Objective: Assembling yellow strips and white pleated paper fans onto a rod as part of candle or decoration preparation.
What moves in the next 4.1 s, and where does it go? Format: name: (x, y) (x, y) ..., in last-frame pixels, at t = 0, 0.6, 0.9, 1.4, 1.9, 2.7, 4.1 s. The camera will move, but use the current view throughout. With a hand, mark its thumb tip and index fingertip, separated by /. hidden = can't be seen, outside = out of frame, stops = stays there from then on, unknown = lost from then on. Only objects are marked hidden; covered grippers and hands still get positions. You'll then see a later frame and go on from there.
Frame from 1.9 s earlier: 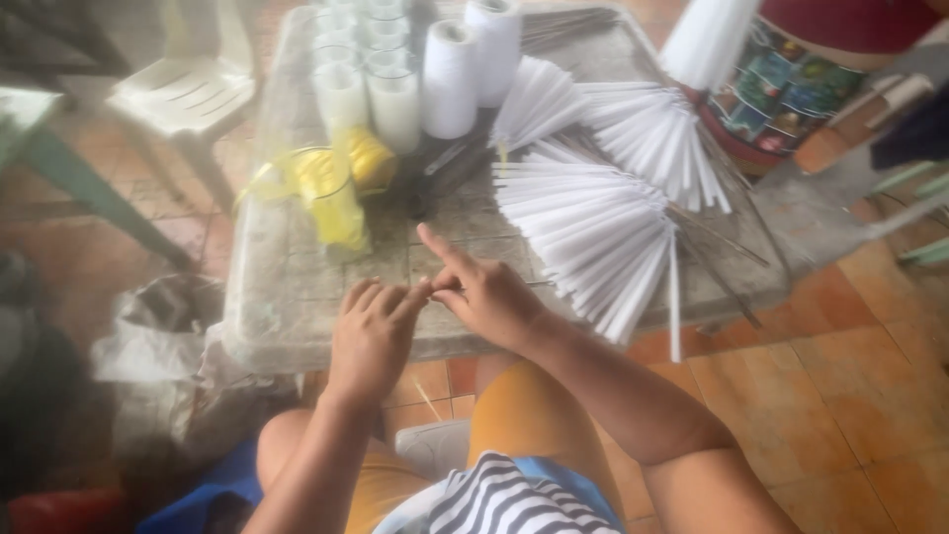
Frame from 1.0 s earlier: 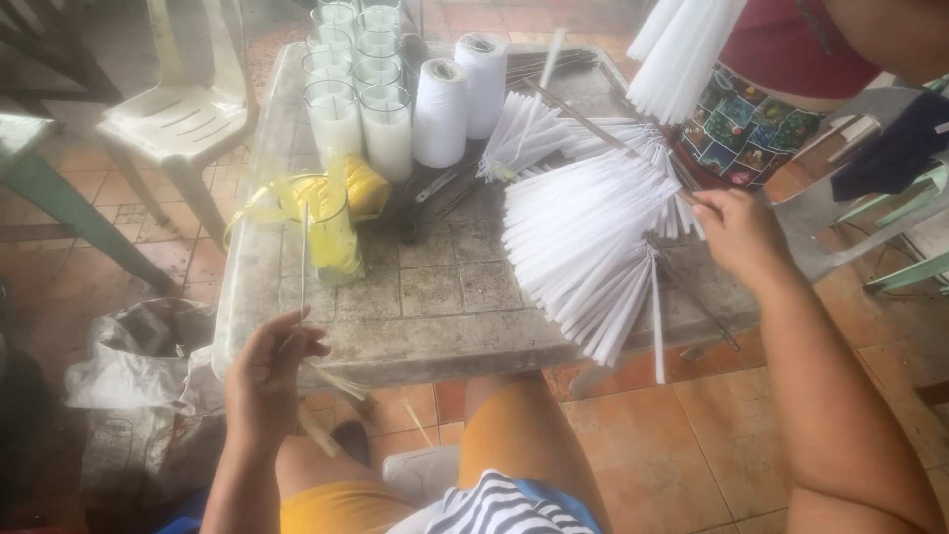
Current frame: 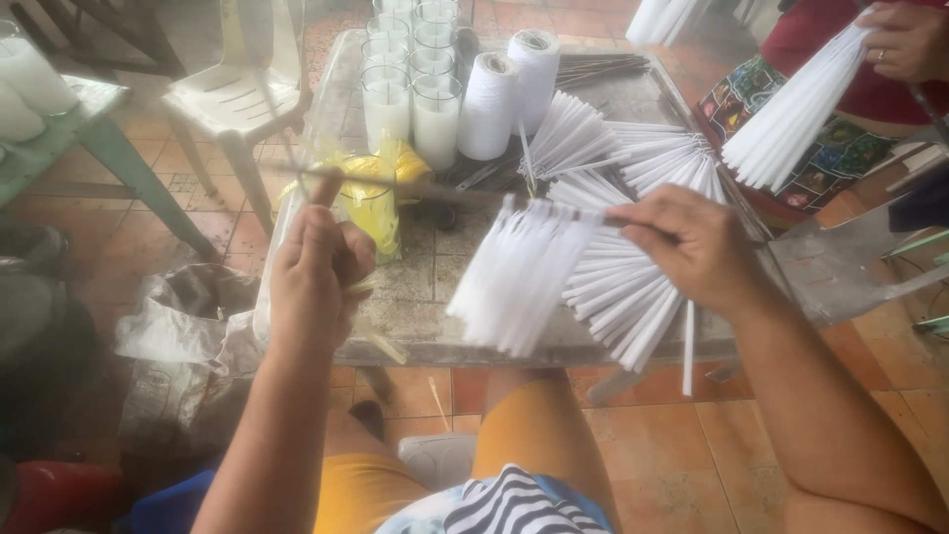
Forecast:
long metal needle: (279, 126) (113, 223) (98, 214) (116, 193) (228, 169) (363, 141) (425, 216)
yellow plastic strip: (371, 335) (326, 347) (321, 341) (328, 332) (357, 276) hidden hidden
thin brown rod: (460, 196) (385, 230) (386, 228) (399, 215) (436, 201) (520, 170) (552, 199)
bunch of thin white candles: (519, 274) (448, 272) (439, 269) (445, 267) (473, 268) (412, 246) (482, 268)
single thin white candle: (526, 154) (528, 151) (525, 106) hidden hidden hidden hidden
left hand: (319, 209)/(339, 177) (233, 257)/(279, 263) (230, 255)/(275, 262) (245, 241)/(284, 242) (320, 185)/(361, 193) (350, 214)/(370, 221) (386, 220)/(391, 219)
right hand: (625, 233)/(611, 214) (525, 134)/(522, 126) (514, 148)/(522, 135) (612, 43)/(591, 43) (520, 215)/(533, 221) (555, 180)/(562, 173) (600, 196)/(602, 199)

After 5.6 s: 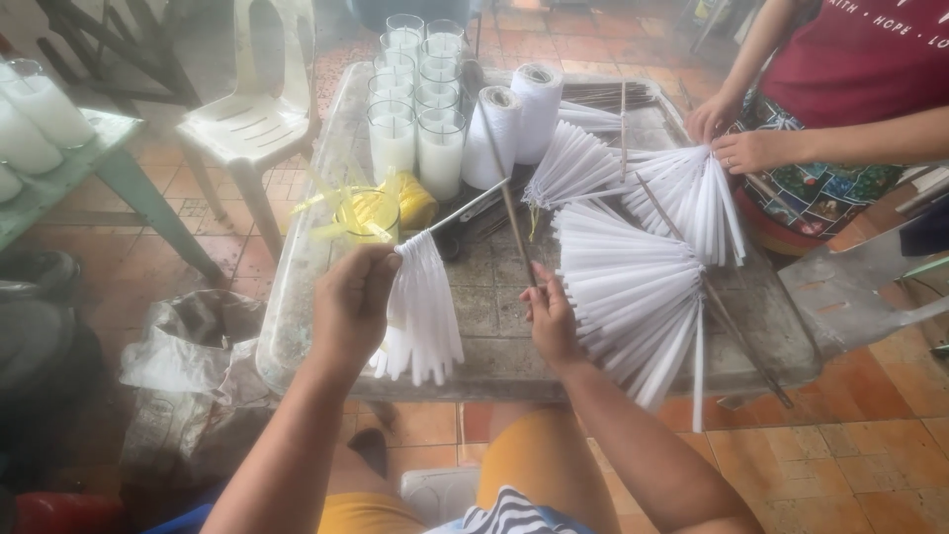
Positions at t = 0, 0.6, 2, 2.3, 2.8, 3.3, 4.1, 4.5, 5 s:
long metal needle: (452, 214) (459, 229) (514, 240) (561, 260) (630, 334) (668, 375) (352, 310) (433, 321) (433, 321)
yellow plastic strip: hidden hidden (462, 241) (488, 267) (553, 260) (578, 294) (616, 301) (622, 291) (621, 181)
thin brown rod: (509, 205) (537, 186) (531, 191) (531, 191) (531, 191) (531, 191) hidden hidden hidden
bunch of thin white candles: (420, 311) (421, 317) (489, 282) (491, 303) (496, 317) (492, 323) (485, 321) (490, 321) (500, 304)
left hand: (392, 257)/(400, 258) (394, 272)/(404, 271) (589, 272)/(603, 268) (628, 302)/(628, 314) (739, 409)/(742, 409) (845, 491)/(810, 491) (432, 303)/(431, 307) (508, 239)/(503, 228) (506, 180)/(509, 177)
right hand: (534, 288)/(533, 264) (520, 249)/(535, 223) (510, 242)/(506, 220) (509, 228)/(493, 217) (500, 227)/(533, 171) (496, 231)/(484, 218) (510, 229)/(501, 189) (510, 225)/(510, 181) (580, 165)/(538, 143)

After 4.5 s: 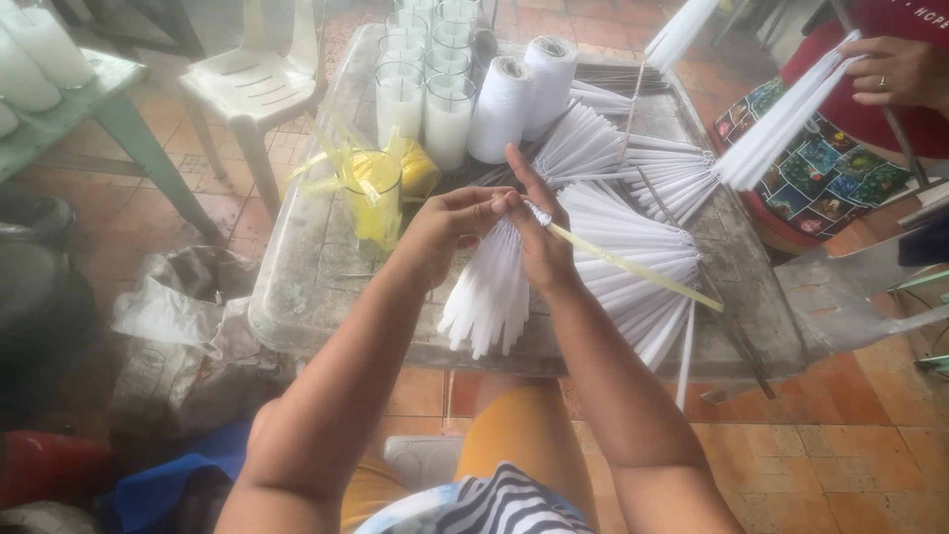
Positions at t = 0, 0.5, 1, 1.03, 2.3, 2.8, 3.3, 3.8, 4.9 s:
yellow plastic strip: (623, 264) (637, 153) (551, 137) (550, 138) (545, 149) (551, 132) (584, 124) hidden (539, 194)
bunch of thin white candles: (489, 286) (510, 272) (526, 275) (526, 277) (524, 278) (520, 283) (523, 282) (509, 289) (507, 297)
left hand: (514, 203)/(509, 195) (516, 142)/(519, 141) (536, 113)/(547, 56) (536, 114)/(546, 56) (526, 106)/(526, 86) (549, 140)/(543, 138) (569, 134)/(566, 136) (547, 191)/(553, 183) (529, 195)/(534, 201)
right hand: (517, 190)/(519, 147) (592, 132)/(551, 110) (520, 146)/(488, 152) (520, 144)/(488, 162) (528, 115)/(529, 133) (546, 113)/(555, 106) (584, 115)/(578, 127) (547, 168)/(541, 180) (532, 182)/(529, 185)

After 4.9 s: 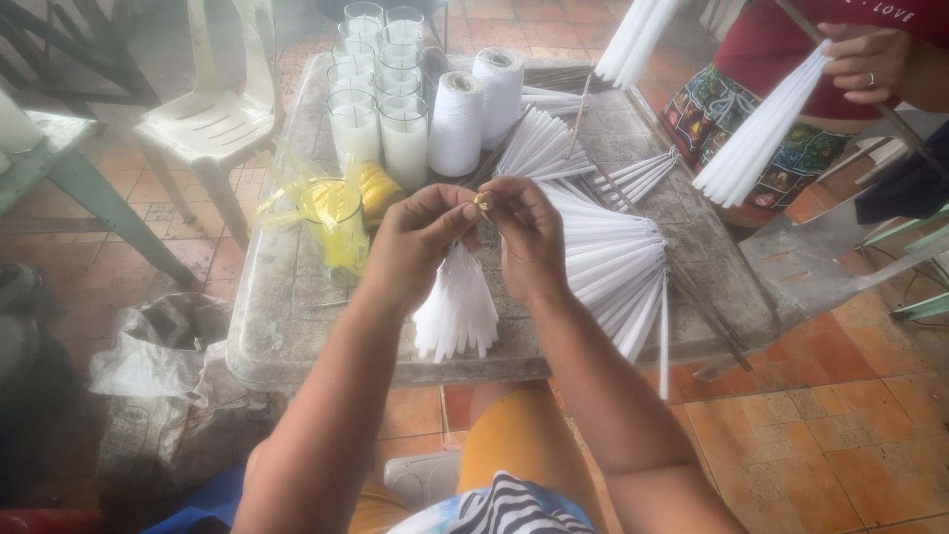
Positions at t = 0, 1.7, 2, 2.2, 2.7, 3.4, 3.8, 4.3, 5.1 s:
yellow plastic strip: (482, 203) hidden hidden (511, 185) (515, 193) stops
bunch of thin white candles: (455, 306) hidden (563, 71) (550, 114) (548, 141) stops
left hand: (479, 204)/(486, 209) (256, 337)/(268, 315) (221, 411)/(233, 395) (231, 431)/(242, 418) (289, 410)/(302, 398) (271, 429)/(284, 416) (301, 437)/(312, 428) (400, 401)/(388, 395) (438, 394)/(432, 395)

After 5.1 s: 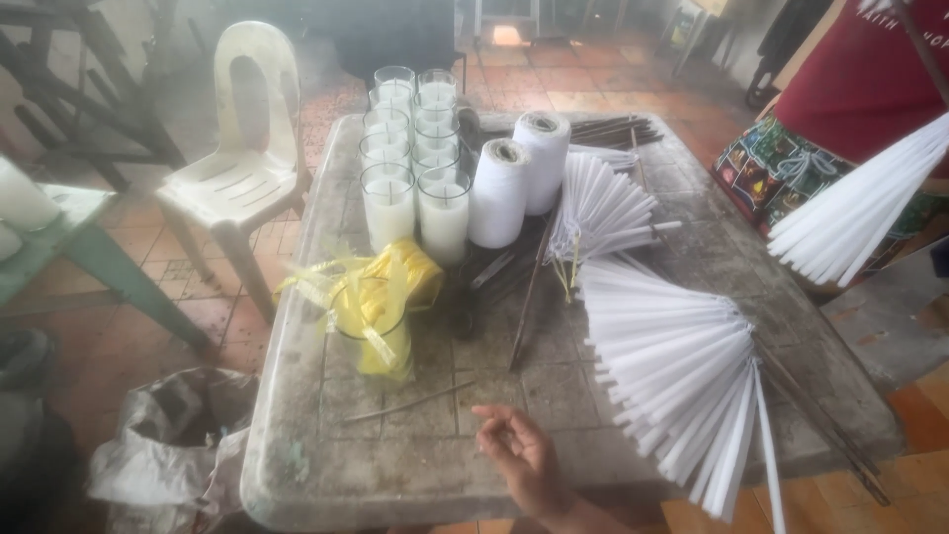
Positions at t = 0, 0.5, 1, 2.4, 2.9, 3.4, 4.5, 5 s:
long metal needle: (411, 402) (411, 402) (411, 402) (411, 402) (424, 433) (451, 479) (486, 502) (454, 524)
left hand: (478, 487)/(471, 489) outside outside (385, 514)/(386, 511) (366, 485)/(370, 482) (410, 475)/(411, 471) (464, 461)/(463, 460) (421, 453)/(416, 443)
right hand: (484, 436)/(476, 417) outside outside (434, 405)/(418, 402) (419, 422)/(410, 402) (461, 484)/(447, 475) (477, 491)/(470, 478) (460, 481)/(448, 480)

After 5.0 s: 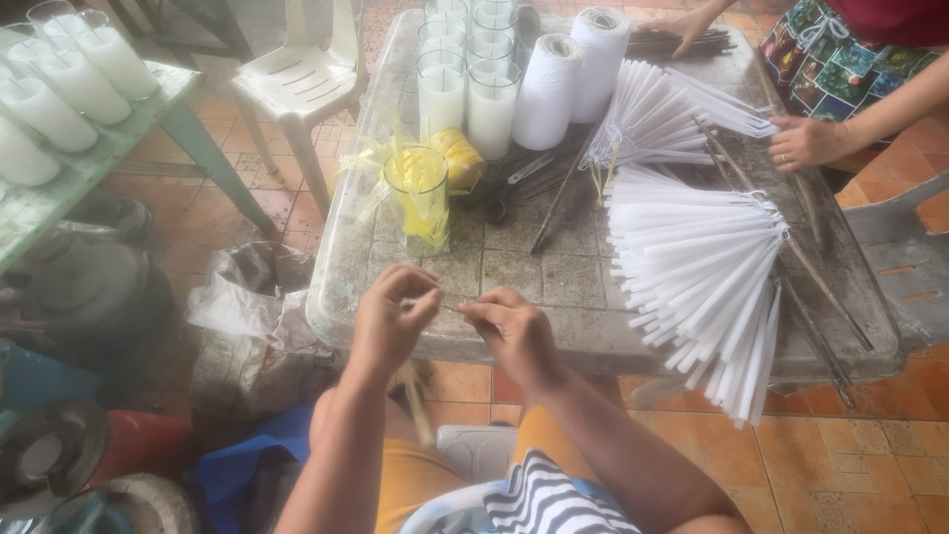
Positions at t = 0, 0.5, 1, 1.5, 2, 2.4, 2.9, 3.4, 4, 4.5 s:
long metal needle: (455, 310) (466, 289) (478, 268) stops
yellow plastic strip: (414, 393) (371, 313) (428, 279) (421, 297) stops
thin brown rod: (789, 240) (789, 240) (789, 215) (751, 91) (691, 124) (764, 215) (722, 217) (703, 218) (714, 239) (626, 221)
bunch of thin white candles: (694, 264) (694, 264) (687, 258) (719, 198) (680, 246) (628, 271) (624, 271) (619, 279) (596, 287) (556, 248)
left hand: (439, 286)/(437, 280) (415, 286)/(418, 270) (428, 290)/(432, 271) (431, 292)/(432, 267) (546, 177)/(516, 100) (497, 170)/(485, 171) (474, 202)/(484, 190) (526, 200)/(532, 193) (476, 199)/(486, 190) (645, 267)/(627, 258)
right hand: (469, 312)/(459, 310) (444, 282)/(437, 264) (815, 256)/(821, 244) (870, 175)/(872, 150) (847, 196)/(855, 173) (736, 218)/(732, 193) (711, 237)/(698, 218) (719, 217)/(703, 187) (745, 239)/(730, 235) (712, 274)/(708, 256)

